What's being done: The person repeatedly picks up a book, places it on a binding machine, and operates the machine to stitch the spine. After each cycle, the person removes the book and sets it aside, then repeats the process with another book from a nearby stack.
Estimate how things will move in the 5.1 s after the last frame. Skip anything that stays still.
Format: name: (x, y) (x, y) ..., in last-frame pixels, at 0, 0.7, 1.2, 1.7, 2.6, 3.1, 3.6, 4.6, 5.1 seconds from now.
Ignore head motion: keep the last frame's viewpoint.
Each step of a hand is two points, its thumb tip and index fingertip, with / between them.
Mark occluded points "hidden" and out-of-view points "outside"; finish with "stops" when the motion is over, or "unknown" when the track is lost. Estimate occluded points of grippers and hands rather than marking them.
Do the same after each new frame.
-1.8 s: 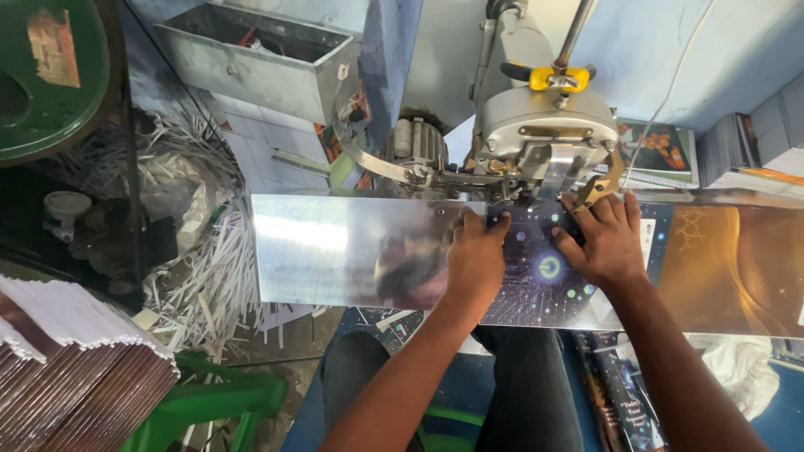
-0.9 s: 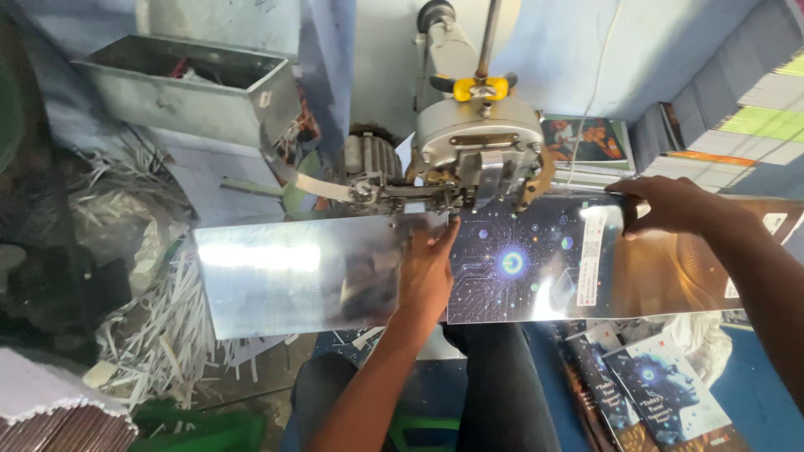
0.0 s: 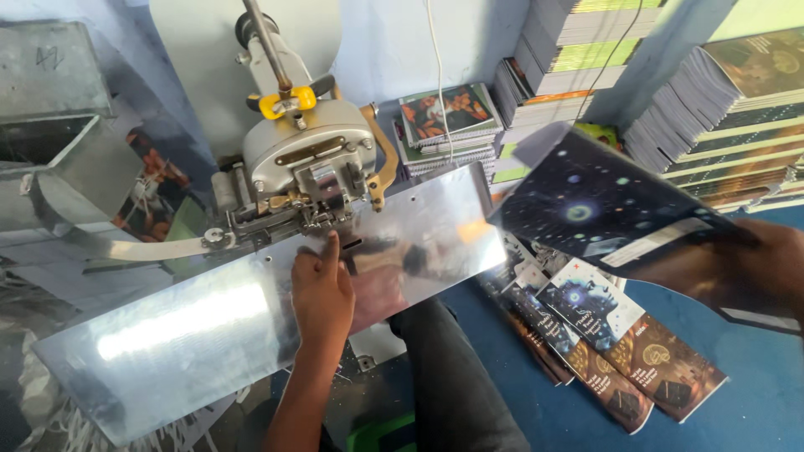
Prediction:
long blue and brown notebook: (666, 245) (723, 267) (587, 336) (587, 336) (587, 336) (587, 336) (587, 336) hidden hidden
left hand: (343, 268)/(336, 234) (342, 270)/(334, 236) (343, 272)/(336, 237) (344, 272)/(336, 238) (305, 293)/(293, 267) (236, 329)/(224, 330) (56, 439)/(28, 430) outside outside
right hand: (707, 282)/(706, 245) (732, 312)/(725, 289) (647, 325)/(654, 298) (602, 242)/(613, 216) (396, 240)/(383, 217) (290, 288)/(268, 265) (208, 310)/(175, 273) (199, 316)/(170, 276) (156, 394)/(129, 371)

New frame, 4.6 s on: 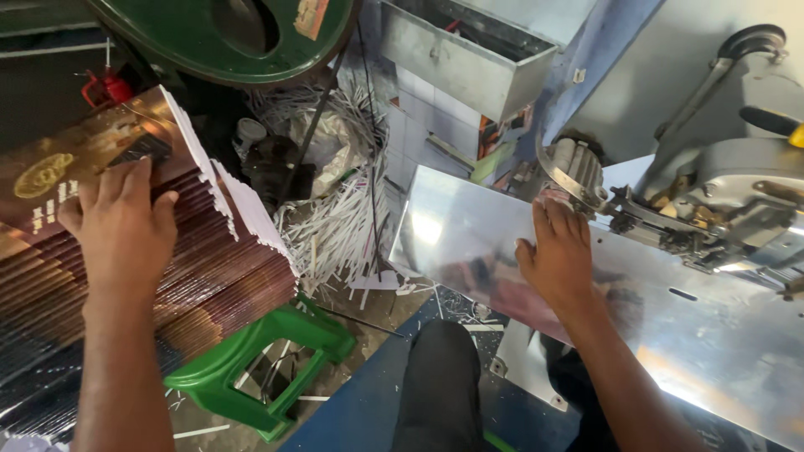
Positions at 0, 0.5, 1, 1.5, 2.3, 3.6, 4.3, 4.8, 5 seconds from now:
long blue and brown notebook: (31, 186) outside (32, 236) (87, 228) (161, 211) (295, 196) (313, 189) (329, 187) (361, 185)
left hand: (168, 199)/(141, 173) (176, 204)/(164, 184) (232, 212)/(235, 193) (312, 216)/(301, 193) (284, 132)/(270, 124) (207, 108)/(170, 118) (112, 137)/(108, 167) (48, 143)/(41, 123) (106, 107)/(95, 80)
right hand: (520, 241)/(536, 202) (460, 262)/(462, 234) (336, 192)/(327, 190) (333, 177)/(324, 166) (378, 182)/(397, 148) (504, 234)/(494, 227) (518, 234)/(508, 229) (540, 241)/(526, 249) (592, 257)/(547, 272)

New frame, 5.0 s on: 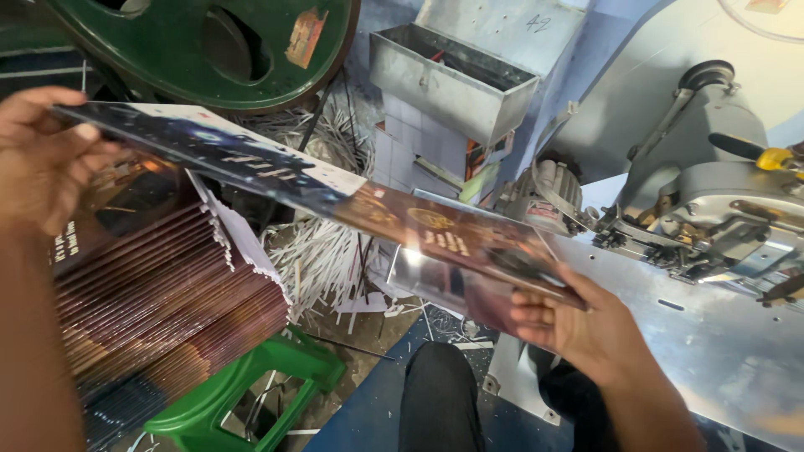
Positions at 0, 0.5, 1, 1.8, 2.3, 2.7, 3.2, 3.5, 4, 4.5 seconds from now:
long blue and brown notebook: (345, 203) (389, 240) (349, 217) (369, 187) (400, 219) (434, 244) (472, 260) (481, 267) (489, 268) (490, 269)
left hand: (85, 129)/(74, 102) (211, 104)/(213, 82) (169, 81)/(166, 63) (231, 63)/(235, 48) (293, 122)/(299, 109) (332, 154)/(338, 145) (363, 169)/(368, 159) (371, 174)/(377, 164) (377, 176)/(382, 165) (376, 178)/(381, 165)
right hand: (569, 269)/(528, 284) (625, 356)/(610, 367) (564, 338)/(560, 363) (549, 252)/(529, 250) (562, 251)/(559, 271) (609, 267)/(606, 295) (658, 286)/(665, 307) (666, 301)/(670, 294) (677, 299)/(686, 276) (679, 302)/(687, 277)

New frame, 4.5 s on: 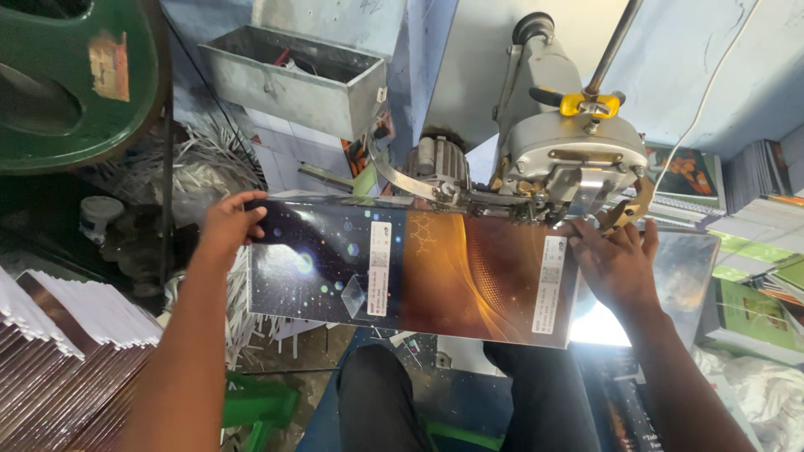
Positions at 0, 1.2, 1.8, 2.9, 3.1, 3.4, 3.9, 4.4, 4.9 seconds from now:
long blue and brown notebook: (404, 272) (465, 275) (507, 280) (565, 287) (567, 286) (576, 286) (609, 290) (618, 291) (656, 291)
left hand: (262, 212)/(264, 197) (323, 219)/(318, 200) (360, 225)/(356, 203) (411, 250)/(409, 225) (413, 250)/(411, 226) (421, 250)/(419, 225) (453, 254)/(456, 229) (460, 255)/(465, 228) (482, 278)/(496, 231)
right hand: (579, 249)/(580, 223) (646, 246)/(644, 227) (695, 246)/(691, 229) (610, 251)/(624, 231) (612, 249)/(626, 227) (598, 243)/(618, 223) (576, 249)/(585, 220) (585, 248)/(597, 228) (558, 256)/(568, 224)

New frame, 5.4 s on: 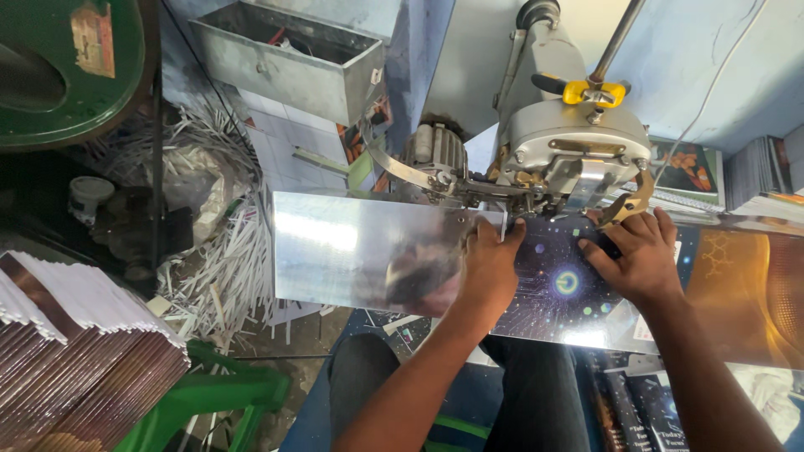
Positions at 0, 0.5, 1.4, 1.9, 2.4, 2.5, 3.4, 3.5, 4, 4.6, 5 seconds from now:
long blue and brown notebook: (685, 289) (691, 290) (759, 331) outside outside outside outside stops
left hand: (502, 260)/(523, 222) (512, 256)/(527, 222) (511, 266)/(519, 229) (510, 273)/(518, 234) (508, 271)/(515, 233) (506, 271)/(514, 233) (506, 272)/(512, 234) (506, 271)/(512, 234) (505, 273)/(512, 235) (488, 268)/(488, 227) (404, 257)/(397, 216)
right hand: (585, 251)/(593, 219) (599, 256)/(616, 238) (778, 326)/(781, 289) outside outside outside outside (755, 442)/(801, 419) (730, 353)/(771, 323) (590, 269)/(592, 236) (485, 261)/(473, 233)

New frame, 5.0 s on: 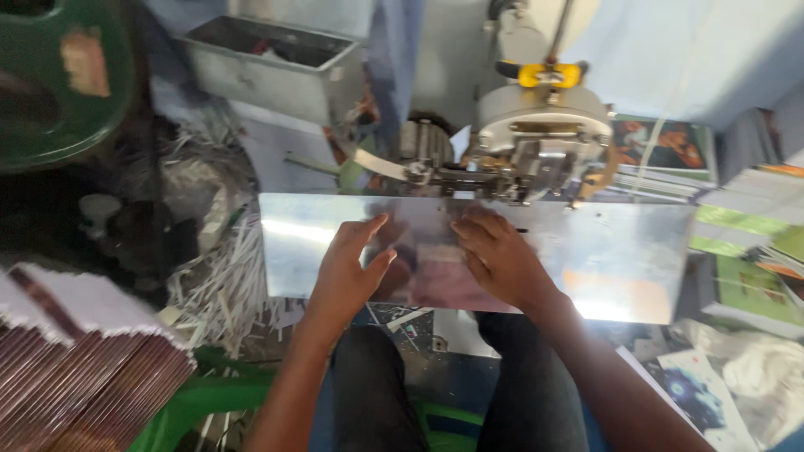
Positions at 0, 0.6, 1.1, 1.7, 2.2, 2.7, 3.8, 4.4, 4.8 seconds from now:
long blue and brown notebook: hidden outside outside outside outside outside outside (52, 323) (153, 289)
left hand: (391, 254)/(382, 215) (190, 282)/(158, 241) outside outside (74, 328)/(59, 296) (57, 283)/(46, 271) (50, 234)/(1, 241) (73, 231)/(38, 238) (30, 223)/outside
right hand: (470, 253)/(456, 227) (363, 242)/(342, 215) (353, 233)/(338, 193) (356, 228)/(345, 191) (126, 234)/(139, 253) (158, 243)/(150, 232) (192, 261)/(201, 251) (352, 254)/(348, 249) (419, 250)/(414, 244)

